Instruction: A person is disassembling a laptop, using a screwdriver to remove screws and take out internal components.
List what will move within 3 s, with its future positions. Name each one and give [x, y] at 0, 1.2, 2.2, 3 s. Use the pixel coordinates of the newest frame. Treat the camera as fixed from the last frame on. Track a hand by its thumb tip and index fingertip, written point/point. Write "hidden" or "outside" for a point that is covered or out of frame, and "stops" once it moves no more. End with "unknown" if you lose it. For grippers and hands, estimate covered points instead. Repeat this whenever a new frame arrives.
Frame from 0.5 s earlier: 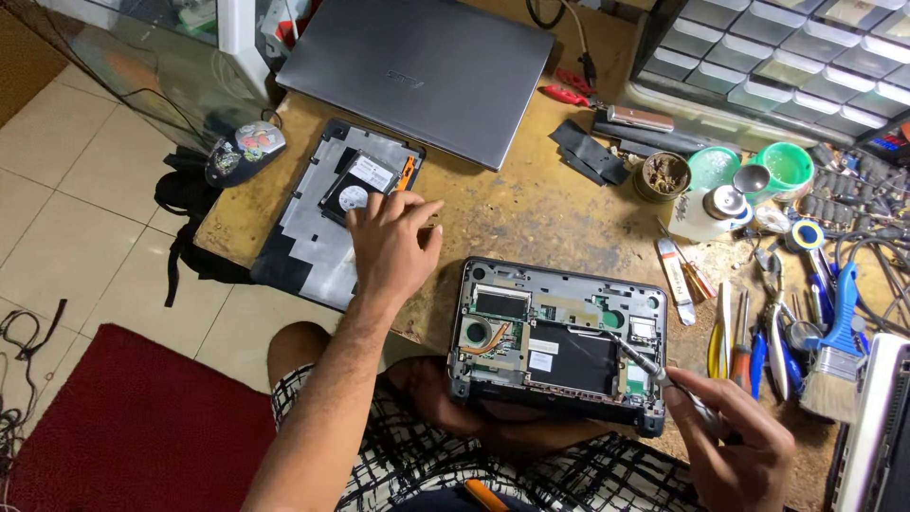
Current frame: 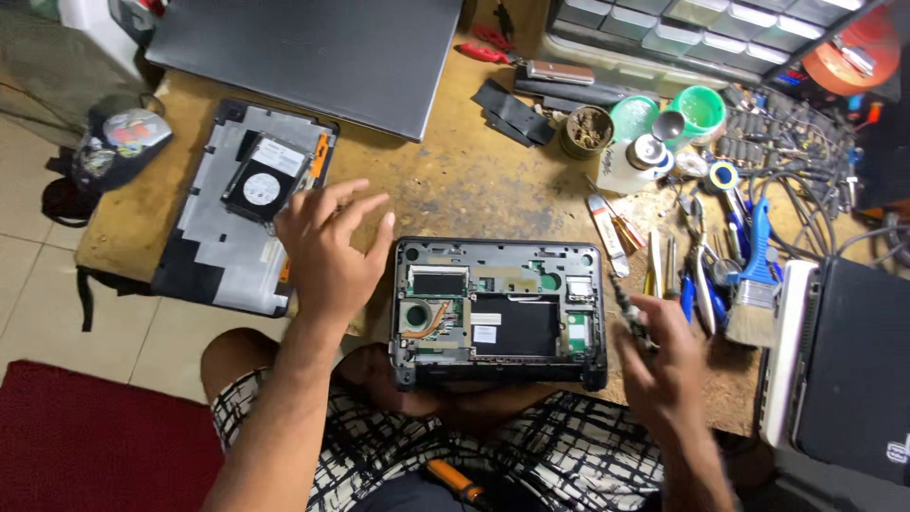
black and silver screwdriver: [633, 317] [603, 303] [607, 345] [665, 336]
small white-labelled wireless card: [579, 287] [579, 287] [347, 184] [287, 176]
left hand: [390, 217]/[385, 198] [435, 259]/[454, 258] [378, 171]/[376, 160] [350, 223]/[348, 215]
right hand: [616, 326]/[622, 302] [583, 310]/[609, 310] [583, 332]/[608, 304] [644, 332]/[631, 319]

